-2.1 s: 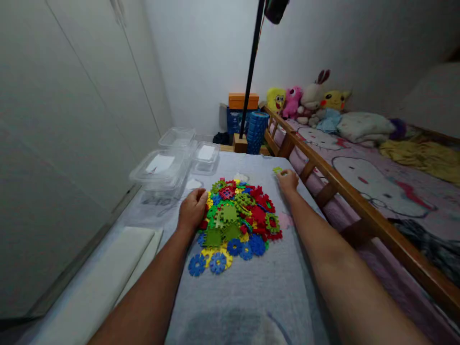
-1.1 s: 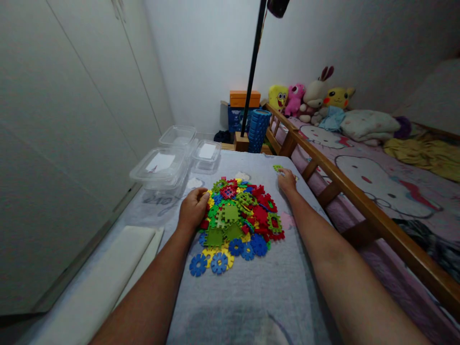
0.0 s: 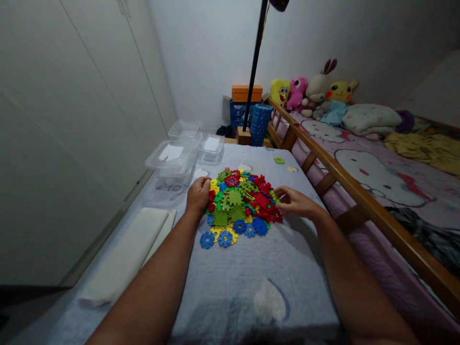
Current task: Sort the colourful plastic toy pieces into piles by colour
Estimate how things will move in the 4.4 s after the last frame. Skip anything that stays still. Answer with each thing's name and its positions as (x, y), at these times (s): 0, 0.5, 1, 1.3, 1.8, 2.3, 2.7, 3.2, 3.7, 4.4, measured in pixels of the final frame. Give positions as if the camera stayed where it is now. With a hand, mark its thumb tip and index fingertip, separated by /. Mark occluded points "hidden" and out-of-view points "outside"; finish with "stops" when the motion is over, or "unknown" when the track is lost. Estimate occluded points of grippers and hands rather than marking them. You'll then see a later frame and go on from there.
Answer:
lime green square frame piece: (275, 198) (286, 173) (283, 167) (281, 166) (280, 164) stops
lime green toothed frame piece: (248, 188) (248, 188) (248, 188) (248, 188) (248, 188) (248, 188) (248, 188) (248, 188) (247, 188) (273, 168)
right hand: (276, 206)/(273, 196) (284, 174)/(285, 172) (283, 173)/(282, 167) (279, 175)/(277, 173) (281, 174)/(276, 172) (282, 172)/(279, 168) (277, 171)/(276, 163) (273, 179)/(270, 177) (253, 192)/(250, 192) (276, 174)/(272, 171)

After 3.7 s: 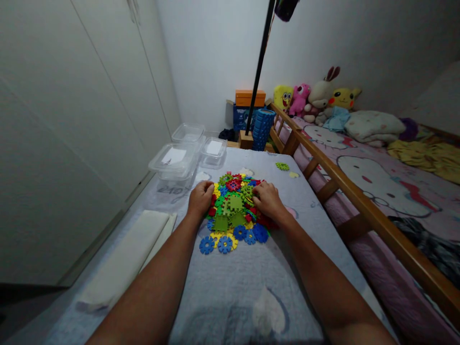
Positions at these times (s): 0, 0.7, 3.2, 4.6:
lime green toothed frame piece: (248, 193) (275, 173) (282, 166) (282, 166)
right hand: (254, 197)/(251, 196) (278, 179)/(274, 177) (265, 193)/(258, 188) (262, 176)/(262, 177)

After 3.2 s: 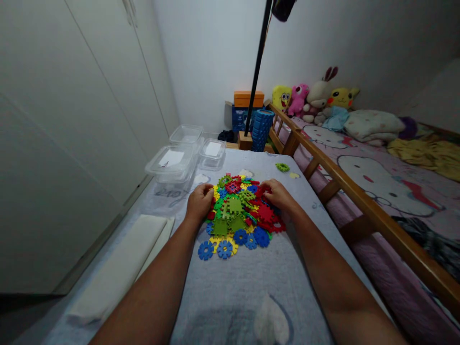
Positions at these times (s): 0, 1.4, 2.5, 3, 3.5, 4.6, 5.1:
small red connector piece: hidden (259, 176) (257, 173) (253, 163) (251, 162) stops
right hand: (265, 194)/(259, 190) (262, 177)/(262, 178) (260, 176)/(255, 175) (257, 169)/(256, 167) (254, 170)/(252, 167) (260, 174)/(259, 170) (259, 169)/(259, 165)

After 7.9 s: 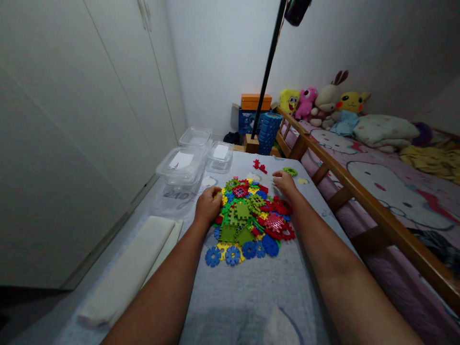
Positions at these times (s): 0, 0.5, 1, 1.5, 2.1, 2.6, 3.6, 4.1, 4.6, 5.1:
red toothed frame piece: (280, 204) (281, 205) (284, 206) (277, 184) (275, 182) (275, 183) (255, 166) stops
right hand: (275, 180)/(271, 176) (288, 209)/(283, 203) (289, 207)/(288, 202) (283, 184)/(284, 181) (278, 184)/(276, 184) (276, 181)/(278, 178) (254, 170)/(255, 167) (256, 169)/(254, 166) (264, 171)/(259, 167) (274, 190)/(275, 188)

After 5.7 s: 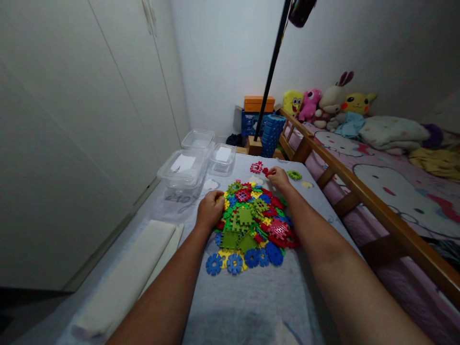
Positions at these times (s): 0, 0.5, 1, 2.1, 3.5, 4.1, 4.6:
small red connector piece: hidden hidden hidden (268, 193) hidden (262, 171) (264, 171)
right hand: (269, 177)/(267, 175) (259, 178)/(256, 176) (263, 179)/(258, 177) (271, 198)/(267, 195) unknown

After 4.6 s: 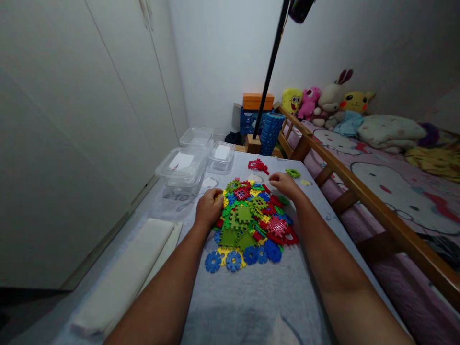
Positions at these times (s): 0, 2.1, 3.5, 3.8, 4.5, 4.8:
small red connector piece: hidden (276, 185) (264, 168) (264, 168) hidden hidden
small red connector piece: hidden hidden (272, 172) (270, 170) (265, 165) (265, 165)
right hand: (271, 183)/(267, 182) (280, 189)/(277, 188) (275, 177)/(273, 176) unknown

